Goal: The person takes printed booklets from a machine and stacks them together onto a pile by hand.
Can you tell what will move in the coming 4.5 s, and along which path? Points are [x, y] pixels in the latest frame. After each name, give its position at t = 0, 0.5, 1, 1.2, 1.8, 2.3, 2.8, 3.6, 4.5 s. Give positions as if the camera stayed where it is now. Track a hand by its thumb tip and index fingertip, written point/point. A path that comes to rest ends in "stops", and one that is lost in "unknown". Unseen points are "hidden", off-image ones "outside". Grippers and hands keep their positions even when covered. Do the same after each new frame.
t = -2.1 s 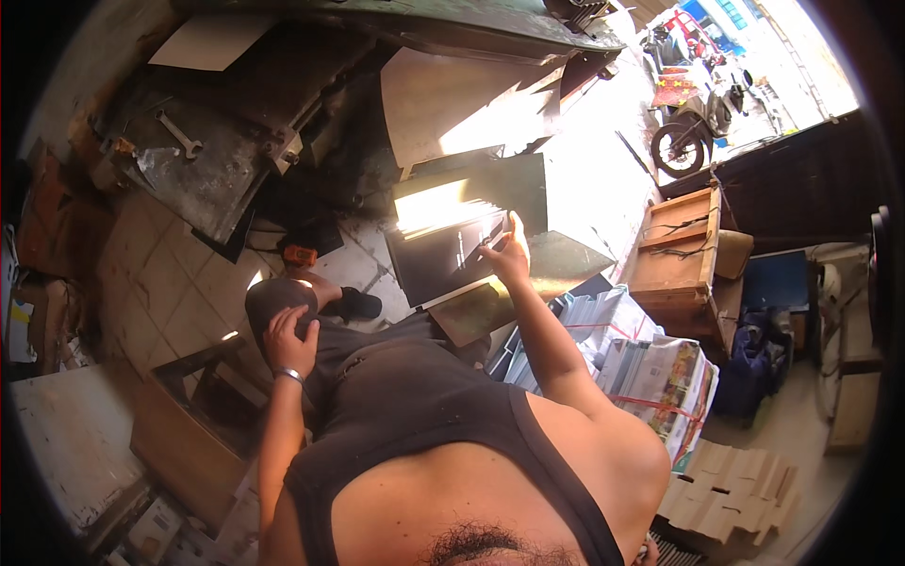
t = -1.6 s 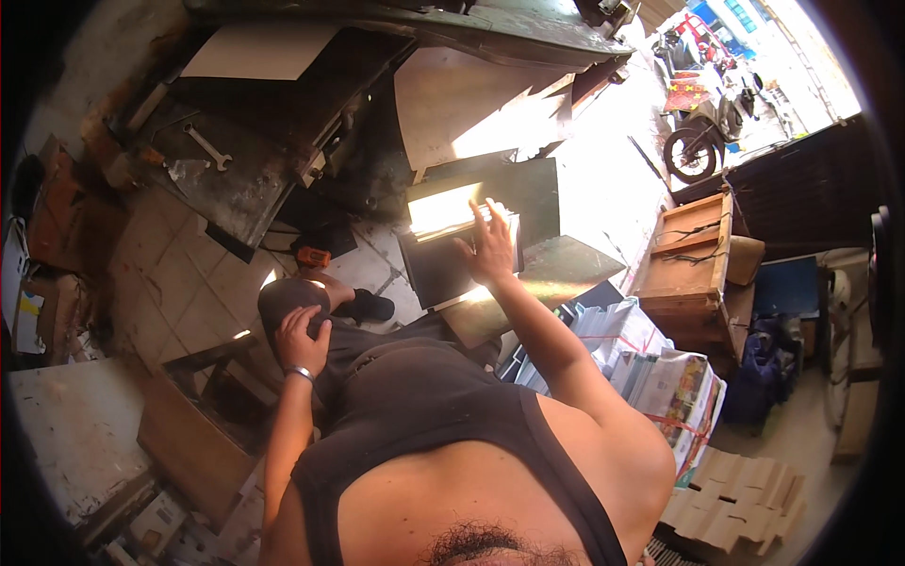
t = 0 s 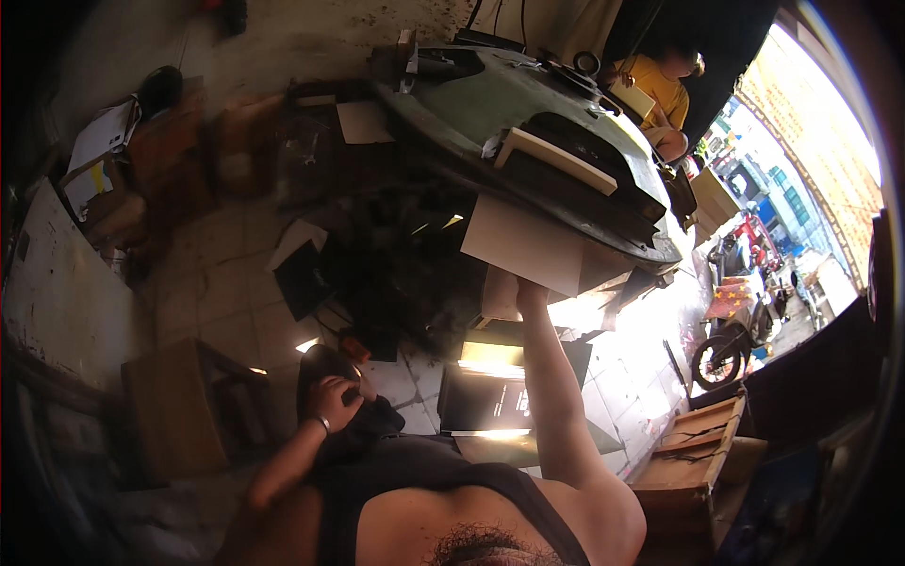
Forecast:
black Carta booklet: [526, 233] [573, 242] [563, 272] [553, 311] [505, 416] [500, 415] [498, 415] [489, 414] hidden
black Carta booklet: hidden hidden hidden hidden hidden hidden hidden [465, 201] [543, 250]
left hand: [359, 400]/[355, 387] [362, 400]/[357, 387] [356, 401]/[351, 386] [354, 401]/[351, 386] [353, 403]/[351, 389] [354, 404]/[352, 390] [357, 407]/[354, 392] [322, 215]/[317, 208] [359, 148]/[342, 130]
right hand: [528, 258]/[526, 251] [575, 227]/[570, 216] [565, 292]/[562, 287] [556, 332]/[553, 328] [521, 425]/[567, 401] [513, 427]/[560, 400] [482, 440]/[487, 437] [496, 369]/[503, 364] [563, 260]/[562, 249]

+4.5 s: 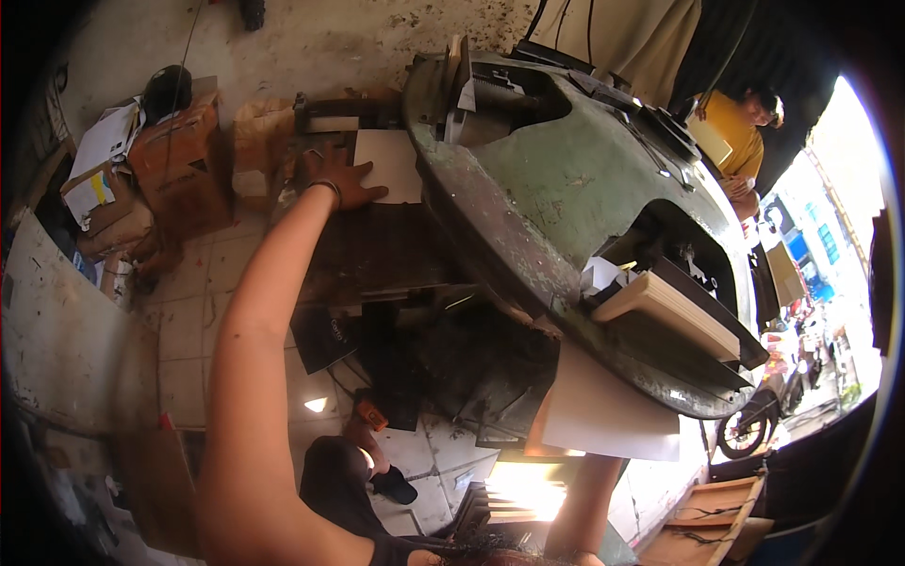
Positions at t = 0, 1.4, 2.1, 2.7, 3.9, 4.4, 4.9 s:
black Carta booklet: [619, 396] [533, 565] [522, 538] [516, 535] [512, 541] stops
black Carta booklet: hidden hidden hidden hidden [566, 317] [632, 345] [659, 370]
left hand: [385, 195]/[365, 164] [341, 495]/[338, 478] [339, 492]/[337, 475] unknown
right hand: [630, 377]/[631, 361] [572, 511]/[566, 491] [537, 527]/[592, 508] [535, 527]/[590, 505] [546, 427]/[551, 409] [656, 338]/[645, 302] [675, 333]/[668, 318]

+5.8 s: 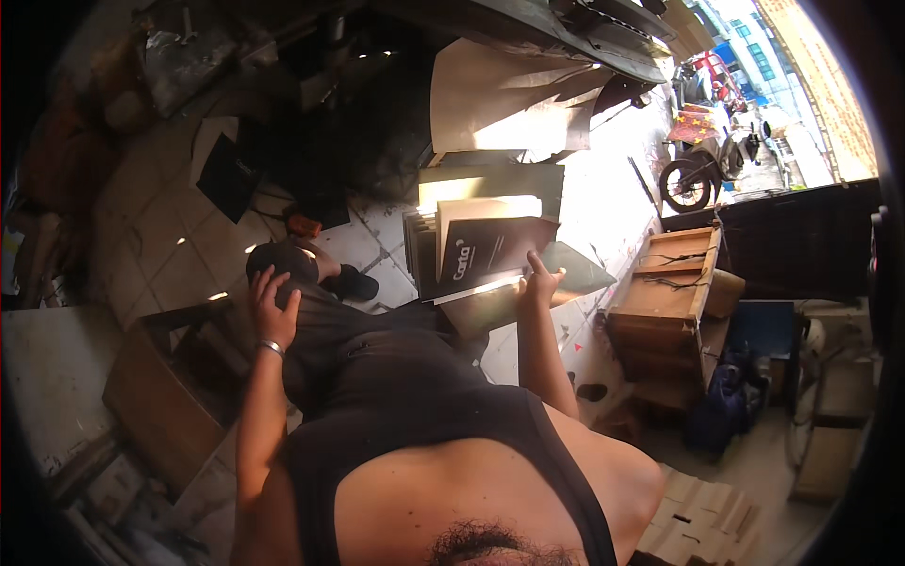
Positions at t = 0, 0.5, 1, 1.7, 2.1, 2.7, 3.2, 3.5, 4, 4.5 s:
black Carta booklet: [492, 249] [487, 267] [485, 267] [468, 275] stops
black Carta booklet: hidden hidden hidden outside outside [437, 30] [505, 48] [534, 57] [518, 94] [509, 220]
left hand: [296, 293]/[287, 276] [296, 294]/[286, 279] [294, 296]/[285, 280] [305, 293]/[294, 280] [310, 284]/[300, 272] [311, 277]/[299, 264] [309, 276]/[298, 263] unknown
right hand: [532, 246]/[559, 251] [503, 279]/[553, 238] [467, 302]/[509, 241] [470, 294]/[501, 234] [484, 201]/[525, 158] [490, 32]/[482, 20] [535, 31]/[526, 22] [549, 31]/[540, 23] [541, 119]/[536, 118] [559, 199]/[552, 181]

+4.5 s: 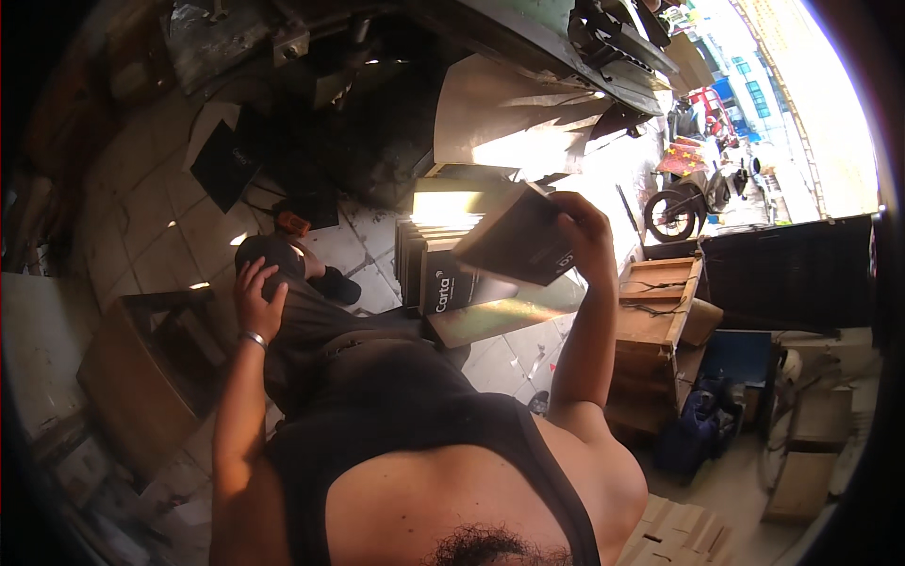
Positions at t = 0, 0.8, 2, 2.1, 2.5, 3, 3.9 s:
black Carta booklet: [520, 238] [470, 273] [458, 278] stops
black Carta booklet: hidden hidden [416, 26] [416, 26] [470, 49] [538, 42] [536, 114]
right hand: [555, 221]/[551, 203] [487, 296]/[532, 262] [453, 227]/[461, 211] [456, 212]/[464, 196] [462, 96]/[465, 75] [530, 50]/[528, 38] [544, 134]/[536, 129]

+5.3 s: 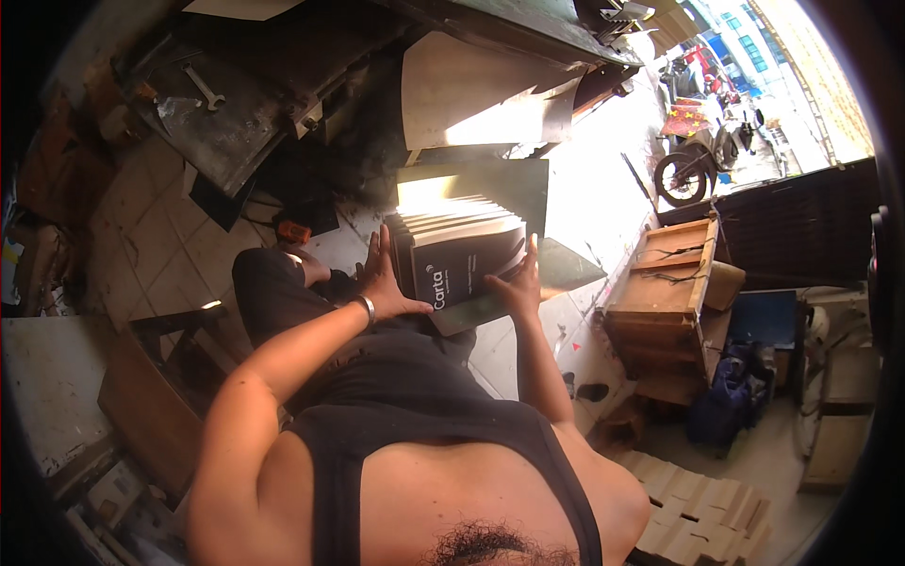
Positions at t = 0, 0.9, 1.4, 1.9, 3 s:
black Carta booklet: hidden [305, 10] [305, 10] [343, 27] [473, 69]
left hand: [427, 308]/[380, 223] [429, 308]/[387, 232] [417, 287]/[368, 222] [323, 286]/[292, 256] [314, 286]/[291, 260]
right hand: [486, 281]/[537, 237] [493, 287]/[509, 220] [490, 180]/[513, 144] [449, 53]/[455, 37] [522, 103]/[521, 95]

